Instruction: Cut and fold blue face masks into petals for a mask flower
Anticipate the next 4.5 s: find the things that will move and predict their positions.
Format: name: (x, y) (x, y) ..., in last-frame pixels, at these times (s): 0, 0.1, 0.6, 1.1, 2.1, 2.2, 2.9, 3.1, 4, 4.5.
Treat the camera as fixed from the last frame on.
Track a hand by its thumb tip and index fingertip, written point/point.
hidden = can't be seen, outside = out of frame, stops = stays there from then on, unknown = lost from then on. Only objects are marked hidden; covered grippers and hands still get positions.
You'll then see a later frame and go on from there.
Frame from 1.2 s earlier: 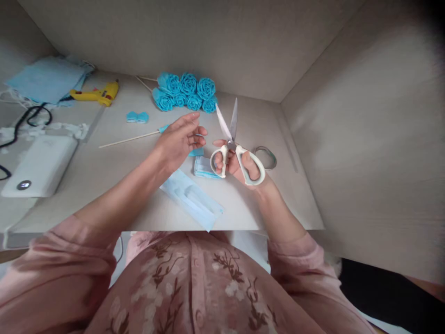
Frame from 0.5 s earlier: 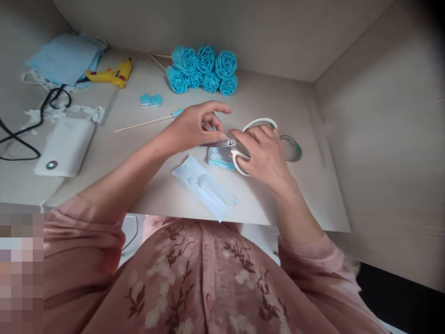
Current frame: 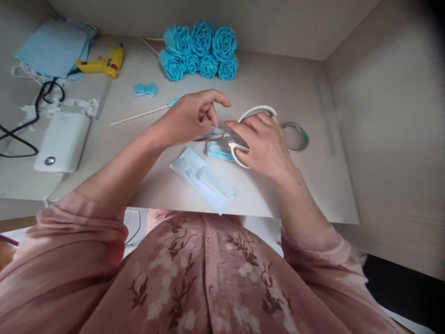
white-handled scissors: (231, 137) (231, 137) (230, 138) (231, 138) (230, 139) (230, 140) (255, 120) (257, 114) (240, 134) (230, 142)
bright blue cut mask piece: (211, 130) (210, 128) (212, 122) (212, 121) (212, 123) (212, 123) (196, 120) stops
left hand: (206, 126)/(228, 108) (205, 125)/(227, 108) (210, 131)/(225, 112) (207, 131)/(224, 113) (208, 132)/(222, 116) (206, 134)/(222, 118) (197, 90)/(192, 100) (192, 89)/(193, 100) (195, 80)/(197, 101) (217, 123)/(216, 118)
right hand: (234, 141)/(225, 125) (234, 141)/(225, 125) (233, 142)/(223, 127) (233, 142)/(224, 128) (237, 144)/(224, 127) (237, 144)/(224, 127) (252, 125)/(236, 112) (274, 109)/(234, 115) (250, 116)/(221, 143) (234, 136)/(213, 149)

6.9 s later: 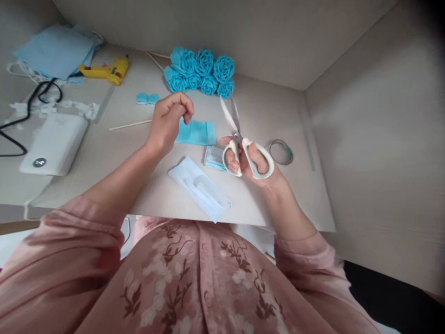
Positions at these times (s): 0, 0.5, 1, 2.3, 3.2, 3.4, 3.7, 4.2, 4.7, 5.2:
white-handled scissors: (238, 142) (251, 134) (247, 139) stops
small white mask scrap: hidden hidden hidden hidden hidden hidden (87, 108) (74, 77) (211, 150) (211, 147)
left hand: (187, 103)/(190, 113) (197, 94)/(195, 104) (176, 76)/(215, 100) (231, 136)/(233, 133) (73, 53)/(65, 66) (71, 79)/(47, 92) (98, 103)/(76, 104) (70, 81)/(75, 88) (218, 150)/(210, 158) (213, 150)/(217, 153)
right hand: (250, 142)/(223, 143) (246, 144)/(252, 122) (248, 142)/(253, 131) (254, 127)/(235, 143) (271, 125)/(241, 142) (269, 125)/(240, 143) (265, 125)/(240, 142) (266, 125)/(240, 141) (208, 159)/(202, 144) (215, 148)/(207, 144)

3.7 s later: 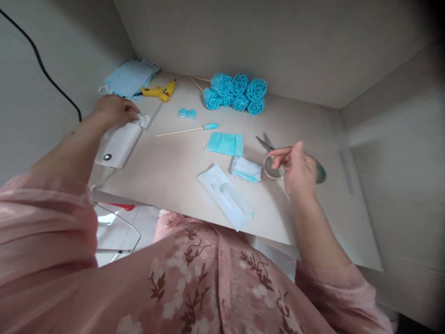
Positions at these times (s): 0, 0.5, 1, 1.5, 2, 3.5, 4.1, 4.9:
small white mask scrap: (141, 119) (141, 97) (243, 160) (243, 157) (257, 154) (248, 153) (244, 153) (237, 156)
left hand: (150, 115)/(135, 115) (138, 99)/(140, 104) (250, 161)/(241, 167) (245, 160)/(248, 163) (252, 164)/(260, 157) (250, 146)/(248, 151) (236, 140)/(246, 145) (244, 141)/(248, 144)
right hand: (298, 141)/(270, 155) (299, 141)/(269, 155) (240, 168)/(235, 154) (246, 158)/(238, 154) (256, 138)/(253, 149) (247, 154)/(245, 166) (240, 154)/(236, 150) (233, 164)/(248, 124)

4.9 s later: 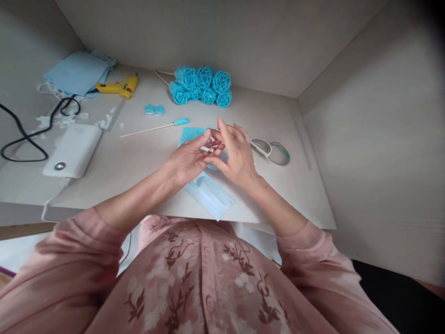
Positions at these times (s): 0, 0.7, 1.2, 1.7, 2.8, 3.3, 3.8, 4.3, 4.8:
white-handled scissors: (255, 145) (255, 145) (249, 141) (242, 140) (241, 155) stops
bright blue cut mask piece: (193, 135) (193, 135) (193, 135) (193, 135) (202, 116) (227, 124) stops
white power bank: (74, 150) (74, 150) (74, 150) (74, 150) (74, 150) (74, 150) (85, 170) (79, 168) (79, 168)
right hand: (204, 155)/(212, 114) (273, 125)/(273, 114) (249, 147)/(251, 132) (240, 142)/(235, 138) (215, 120)/(214, 121) (239, 125)/(241, 130) stops

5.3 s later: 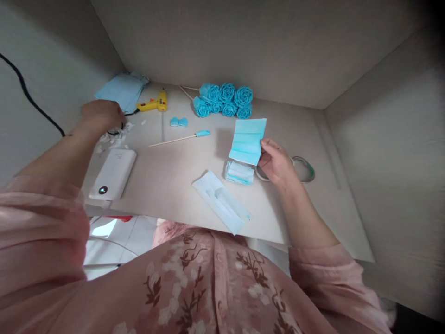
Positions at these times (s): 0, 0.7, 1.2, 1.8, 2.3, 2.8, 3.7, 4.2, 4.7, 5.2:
bright blue cut mask piece: (248, 141) (248, 136) (219, 123) (232, 141) (236, 143) (236, 142) (228, 142) (241, 151) (238, 144) (245, 140)
left hand: (134, 114)/(127, 113) (115, 115)/(109, 112) (121, 118)/(113, 107) (103, 107)/(101, 108) (110, 105)/(112, 101) unknown
right hand: (259, 141)/(260, 146) (260, 135)/(260, 139) (233, 117)/(236, 123) (240, 136)/(242, 138) (249, 142)/(247, 144) (250, 142)/(247, 144) (248, 140)/(240, 137) (254, 137)/(253, 125) (254, 137)/(253, 130) (268, 132)/(266, 136)

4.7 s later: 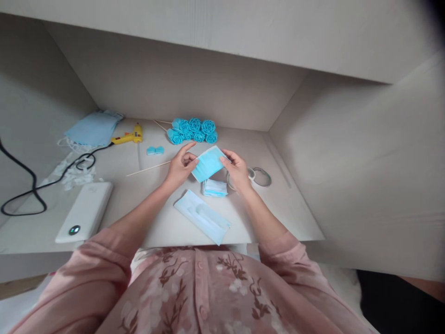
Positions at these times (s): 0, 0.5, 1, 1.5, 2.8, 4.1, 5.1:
left hand: (200, 161)/(195, 142) (194, 153)/(191, 146) (184, 148)/(189, 152) (185, 147)/(181, 156) (202, 164)/(199, 166) (201, 161)/(197, 159) (185, 145)/(182, 154)
right hand: (220, 157)/(219, 151) (229, 152)/(229, 155) (228, 153)/(229, 156) (227, 153)/(228, 156) (222, 156)/(221, 160) (228, 152)/(227, 156) (229, 152)/(229, 156)

